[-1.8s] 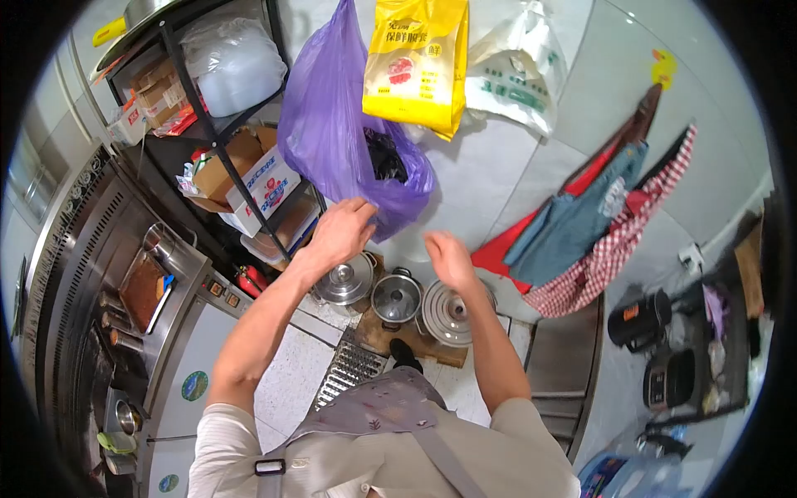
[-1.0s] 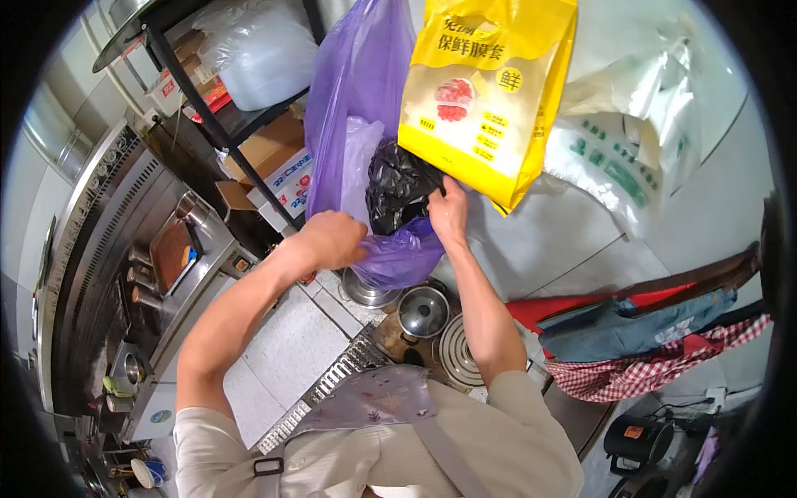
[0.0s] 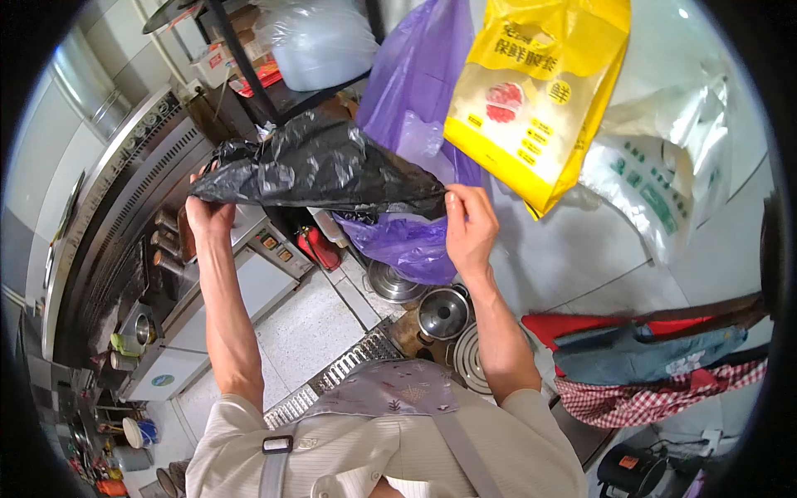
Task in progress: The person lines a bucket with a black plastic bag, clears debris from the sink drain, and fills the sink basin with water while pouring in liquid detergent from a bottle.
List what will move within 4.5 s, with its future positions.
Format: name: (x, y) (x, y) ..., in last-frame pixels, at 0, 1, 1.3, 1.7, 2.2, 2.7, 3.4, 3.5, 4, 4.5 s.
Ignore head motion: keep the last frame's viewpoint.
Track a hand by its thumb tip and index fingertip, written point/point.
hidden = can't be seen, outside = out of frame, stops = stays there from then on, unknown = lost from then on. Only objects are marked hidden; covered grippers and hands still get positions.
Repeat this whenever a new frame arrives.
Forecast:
black plastic bag: (314, 168) (222, 164) (232, 220) (298, 271) (349, 261) (348, 239) (331, 234) (329, 234) (280, 181) (286, 187)
large purple plastic bag: (411, 137) (411, 137) (411, 137) (411, 137) (445, 162) (404, 140) (389, 151) (397, 151) (414, 145) (411, 131)
crumpled clear plastic bags: (422, 143) (422, 143) (422, 143) (422, 143) (422, 143) (430, 146) (419, 171) (411, 164) (405, 187) (405, 187)
left hand: (194, 176)/(208, 160) (116, 173)/(124, 176) (156, 201)/(157, 203) (238, 245)/(242, 267) (384, 186)/(369, 182) (312, 167)/(307, 169) (319, 176)/(317, 178) (319, 178)/(317, 180) (324, 181)/(322, 182) (338, 187)/(334, 185)
right hand: (453, 195)/(451, 188) (374, 141)/(374, 121) (342, 148)/(339, 138) (316, 249)/(309, 234) (373, 220)/(369, 214) (423, 210)/(426, 207) (417, 170)/(409, 162) (429, 188)/(421, 177) (452, 269)/(447, 260) (384, 170)/(382, 148)

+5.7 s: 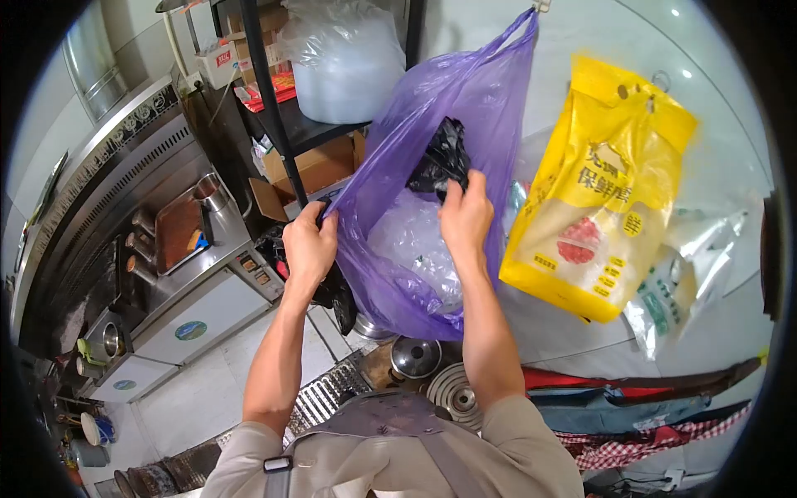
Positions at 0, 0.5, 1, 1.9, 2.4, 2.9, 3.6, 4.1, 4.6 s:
black plastic bag: (331, 289) (282, 290) (242, 341) (276, 476) outside outside hidden hidden hidden
large purple plastic bag: (426, 187) (425, 206) (425, 206) (425, 206) (425, 206) hidden hidden hidden hidden
crumpled black plastic bag: (441, 159) (408, 230) hidden hidden hidden hidden hidden hidden hidden
left hand: (331, 211)/(324, 208) (253, 239)/(261, 230) (182, 333)/(185, 328) (242, 492)/(235, 486) outside outside unknown
right hand: (452, 181)/(466, 173) (348, 356)/(354, 329) (311, 307)/(310, 302) (258, 443)/(261, 446) outside outside unknown

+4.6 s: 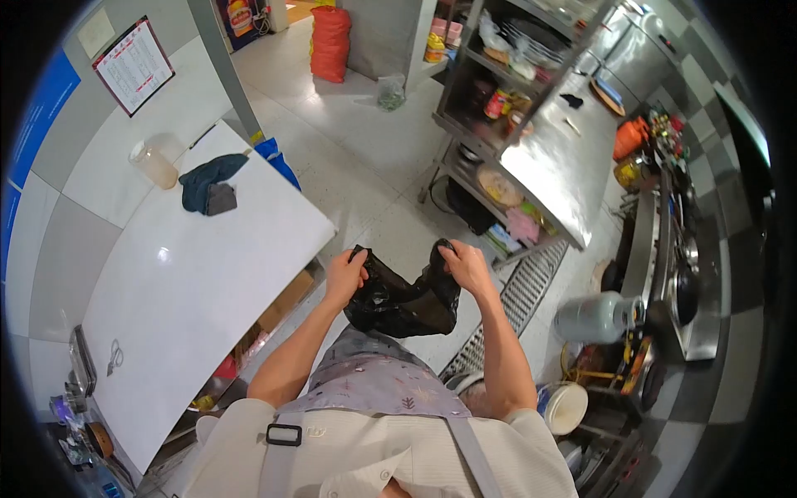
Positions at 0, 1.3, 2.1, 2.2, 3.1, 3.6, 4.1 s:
black plastic bag: (402, 303) (350, 69) (447, 29) (456, 26) (506, 25) (519, 26) (528, 22)
left hand: (365, 250)/(366, 262) (329, 47)/(330, 51) (433, 11)/(427, 16) (439, 9)/(435, 15) (492, 14)/(489, 19) (505, 17)/(505, 19) (515, 14)/(513, 18)
right hand: (443, 247)/(447, 255) (367, 56)/(368, 62) (482, 31)/(480, 34) (487, 30)/(486, 31) (531, 31)/(530, 31) (536, 29)/(534, 30) (544, 24)/(542, 24)

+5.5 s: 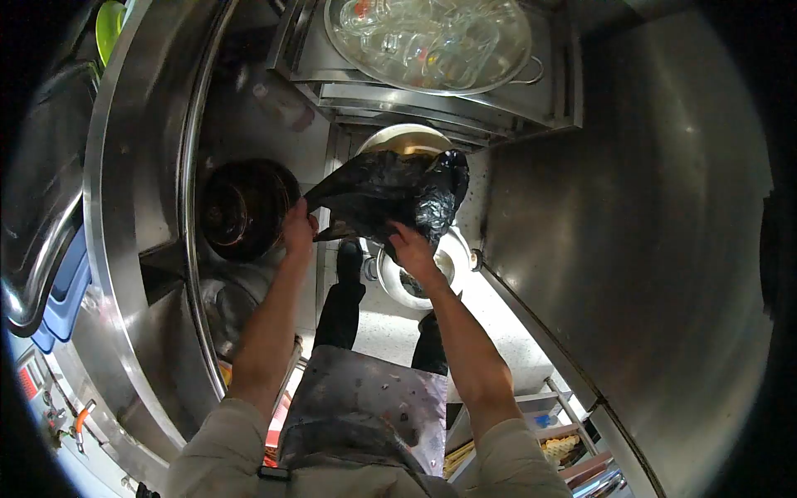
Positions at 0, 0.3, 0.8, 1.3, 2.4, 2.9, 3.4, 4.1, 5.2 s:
black plastic bag: (386, 197) (406, 201) (391, 201) (402, 193) (408, 161) (408, 160) (408, 189) (412, 210) (405, 193)
left hand: (303, 199)/(310, 211) (352, 182)/(349, 194) (353, 185)/(352, 182) (343, 167)/(341, 173) (350, 111)/(349, 114) (353, 143)/(351, 149) (398, 194)/(382, 179) (362, 236)/(361, 227) (350, 177)/(351, 170)
right hand: (393, 236)/(391, 221) (445, 216)/(449, 200) (405, 181)/(403, 177) (461, 162)/(457, 147) (479, 132)/(474, 139) (468, 166)/(468, 165) (436, 198)/(440, 191) (458, 231)/(463, 227) (468, 179)/(466, 177)

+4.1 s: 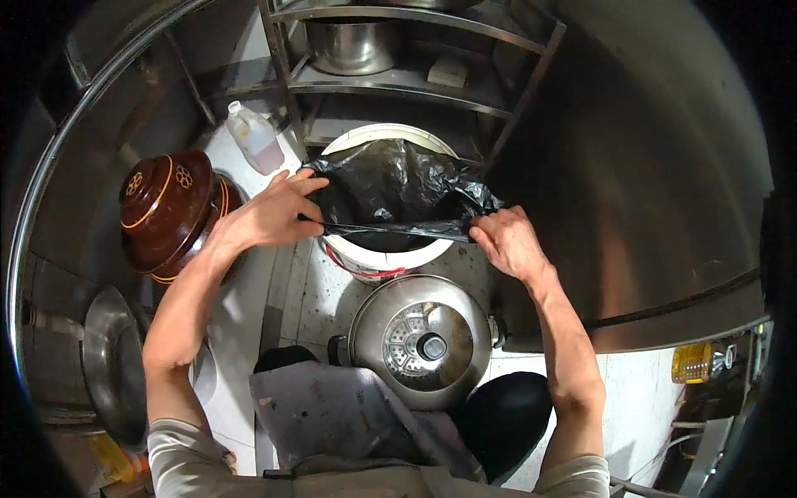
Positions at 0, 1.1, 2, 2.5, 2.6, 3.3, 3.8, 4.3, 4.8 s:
black plastic bag: (398, 190) (387, 208) (380, 201) (372, 187) (375, 186) (385, 180) (386, 180) (388, 178) (390, 168)
left hand: (317, 236)/(318, 226) (311, 174)/(315, 171) (323, 150)/(320, 150) (317, 133)/(326, 151) (316, 136)/(326, 148) (323, 140)/(327, 132) (322, 151)/(328, 145) (310, 164)/(315, 162) (310, 166)/(311, 166)
right hand: (473, 234)/(480, 229) (470, 183)/(466, 187) (408, 160)/(412, 158) (411, 123)/(420, 131) (415, 108)/(417, 124) (421, 126)/(420, 125) (428, 135)/(421, 135) (452, 122)/(459, 121) (350, 211)/(344, 198)

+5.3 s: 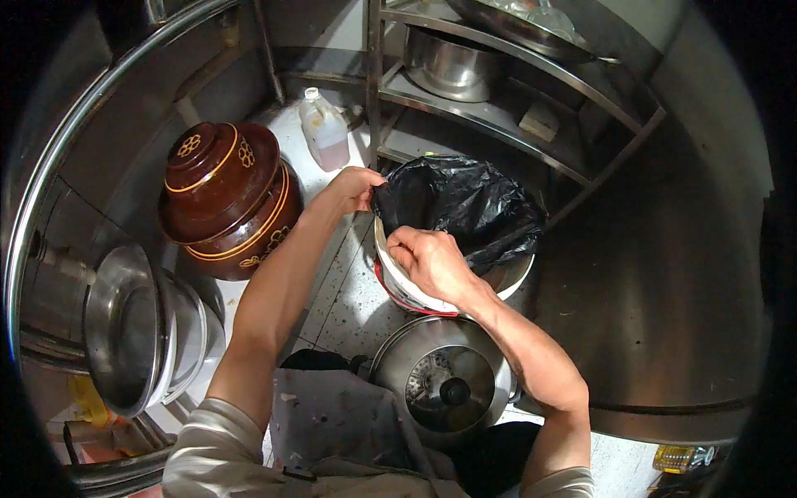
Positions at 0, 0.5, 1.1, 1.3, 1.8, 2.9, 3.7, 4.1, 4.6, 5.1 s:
black plastic bag: (458, 212) (453, 217) (455, 224) (457, 221) (469, 222) (469, 226) (463, 233) (460, 233) (459, 232) (470, 229)
left hand: (390, 180)/(385, 176) (386, 183)/(381, 179) (394, 179)/(387, 187) (419, 195)/(394, 176) (426, 228)/(400, 183) (466, 305)/(470, 300) (421, 311)/(431, 301) (389, 172)/(373, 159) (391, 162)/(390, 168) (392, 154)/(400, 148)
right hand: (397, 249)/(399, 251) (395, 304)/(387, 286) (400, 325)/(397, 301) (498, 264)/(502, 257) (545, 248)/(542, 241) (545, 257)/(541, 261) (533, 280)/(531, 277) (527, 228)/(537, 224) (550, 215)/(554, 213) (570, 195)/(548, 200)

